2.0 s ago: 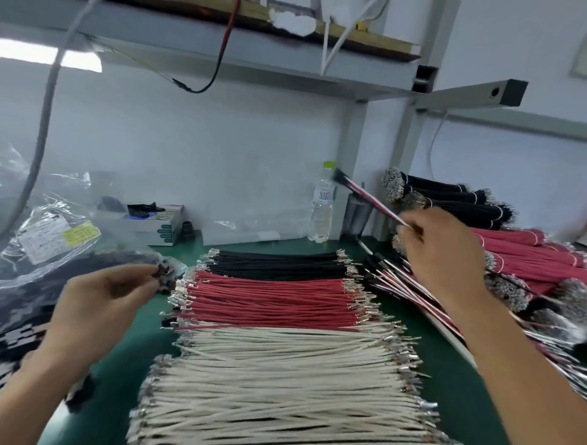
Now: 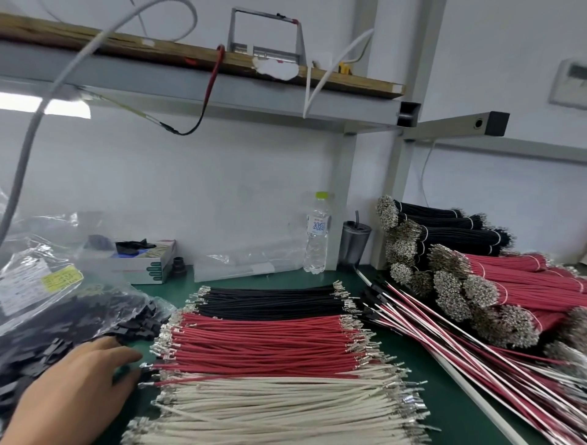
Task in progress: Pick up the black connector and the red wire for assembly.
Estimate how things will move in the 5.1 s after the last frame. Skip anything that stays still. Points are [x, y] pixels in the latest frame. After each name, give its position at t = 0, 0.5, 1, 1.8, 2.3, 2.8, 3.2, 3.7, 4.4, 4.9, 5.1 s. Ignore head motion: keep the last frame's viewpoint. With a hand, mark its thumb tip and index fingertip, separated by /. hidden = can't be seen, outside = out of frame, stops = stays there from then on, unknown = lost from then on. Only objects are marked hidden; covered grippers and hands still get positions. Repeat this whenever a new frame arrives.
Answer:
black connector: hidden hidden hidden hidden [132, 334] [161, 349] [168, 356] [169, 352] [150, 325] [148, 313] [153, 318]
black wire: hidden hidden hidden [224, 273] [264, 305] [317, 347] [313, 346] [304, 356] [240, 285] [243, 268] [270, 285]

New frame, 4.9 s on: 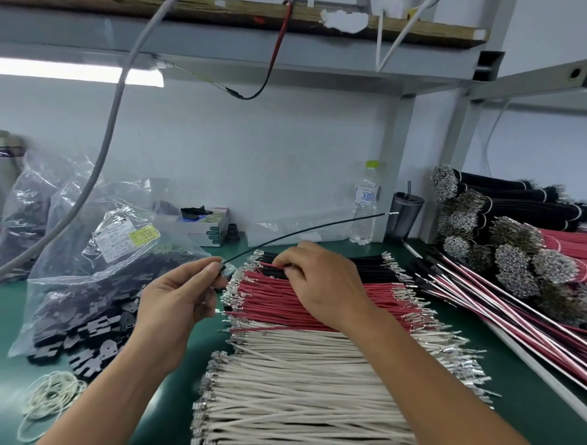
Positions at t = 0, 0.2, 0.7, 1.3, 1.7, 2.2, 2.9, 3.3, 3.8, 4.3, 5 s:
black connector: [220, 266] [225, 270] [220, 268] [215, 268] [241, 283] [244, 290] [246, 291] [248, 301] [234, 288] stops
black wire: [303, 230] [328, 247] [309, 237] [299, 237] [294, 266] [331, 259] hidden hidden hidden hidden hidden
red wire: hidden hidden hidden [263, 273] [308, 290] [265, 292] [267, 295] [266, 304] [323, 301] [272, 293] [261, 297]
white wire: hidden hidden hidden hidden hidden hidden hidden hidden [346, 360] [395, 307] [372, 325]
left hand: [215, 270]/[223, 262] [220, 273]/[227, 263] [215, 269]/[224, 261] [212, 268]/[220, 261] [233, 280]/[249, 277] [239, 288]/[254, 287] [254, 304]/[257, 285] [257, 313]/[261, 299] [244, 298]/[244, 287] [241, 298]/[241, 283] [241, 301]/[244, 285]
right hand: [285, 262]/[271, 260] [275, 265]/[274, 267] [275, 274]/[262, 271] [268, 266]/[262, 266] [274, 288]/[269, 282] [275, 290]/[268, 284] [270, 295]/[272, 293] [268, 302]/[271, 304] [242, 356]/[243, 361] [278, 276]/[271, 272] [275, 293]/[272, 293]

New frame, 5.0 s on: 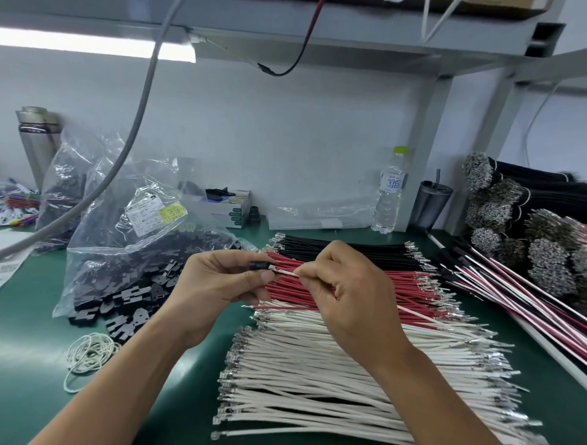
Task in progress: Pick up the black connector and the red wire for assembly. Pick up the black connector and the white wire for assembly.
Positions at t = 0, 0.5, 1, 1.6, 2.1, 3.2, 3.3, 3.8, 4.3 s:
black connector: [260, 266] [267, 277] [264, 275] [428, 160] hidden hidden hidden hidden hidden
red wire: [286, 276] [288, 284] [285, 283] [507, 206] hidden hidden hidden hidden hidden
white wire: [400, 309] [391, 317] [388, 308] [508, 205] hidden hidden hidden hidden hidden
black connector: hidden hidden hidden hidden hidden hidden [217, 275] [253, 256] [275, 275]
black wire: hidden hidden hidden hidden hidden [316, 170] [315, 194] [422, 306] [409, 303]
left hand: [267, 278]/[269, 263] [276, 291]/[279, 274] [278, 290]/[280, 274] [222, 252]/[226, 243] [219, 273]/[226, 259] [207, 272]/[208, 276] [214, 270]/[212, 271] [250, 265]/[254, 250] [277, 289]/[280, 271]
right hand: [301, 272]/[298, 272] [297, 278]/[292, 276] [292, 275]/[298, 281] [502, 206]/[493, 206] [519, 273]/[509, 266] [345, 181]/[326, 167] [336, 196]/[329, 194] [333, 262]/[320, 250] [314, 272]/[307, 265]

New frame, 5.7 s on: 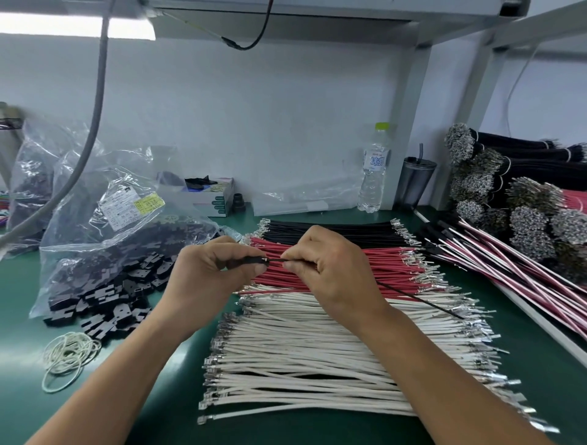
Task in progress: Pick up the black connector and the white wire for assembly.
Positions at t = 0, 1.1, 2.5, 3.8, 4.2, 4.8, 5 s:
black connector: [251, 261] [253, 265] [254, 249] [263, 261] [263, 262] [263, 259] [238, 248]
black wire: [381, 284] [381, 284] [409, 287] [403, 283] [397, 300] [383, 291] [359, 278]
left hand: [263, 269]/[266, 252] [263, 278]/[265, 257] [252, 261]/[257, 245] [262, 276]/[263, 256] [263, 271]/[265, 258] [261, 266]/[261, 256] [238, 248]/[238, 239]
right hand: [284, 260]/[281, 254] [281, 264]/[283, 265] [296, 251]/[291, 246] [291, 260]/[286, 258] [289, 260]/[290, 265] [288, 253]/[292, 254] [256, 282]/[259, 279]

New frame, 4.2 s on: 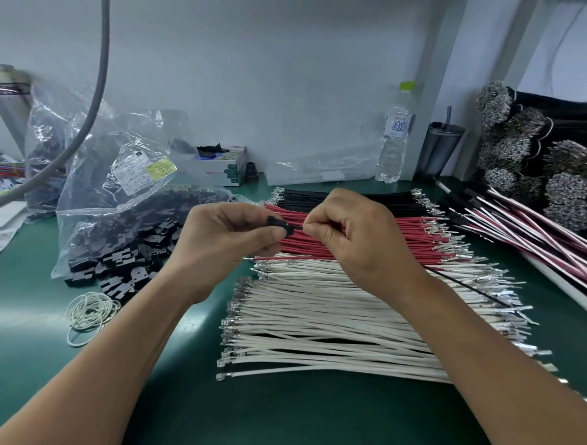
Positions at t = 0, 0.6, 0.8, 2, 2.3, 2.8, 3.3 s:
black connector: [280, 226] [280, 223] [253, 213] [237, 200] [257, 210] [264, 217] [260, 215]
black wire: [424, 266] [408, 257] [380, 245] [327, 173] [305, 202] hidden hidden
red wire: hidden hidden hidden [291, 209] [315, 218] [331, 222] [290, 219]
left hand: [280, 234]/[282, 222] [278, 230]/[278, 220] [253, 213]/[253, 204] [233, 196]/[239, 195] [249, 209]/[262, 203] [259, 214]/[273, 214] [255, 213]/[270, 214]
right hand: [307, 224]/[308, 230] [306, 217]/[310, 219] [272, 247]/[275, 244] [298, 202]/[290, 205] [302, 220]/[295, 213] [303, 217]/[299, 211] [300, 223]/[295, 215]

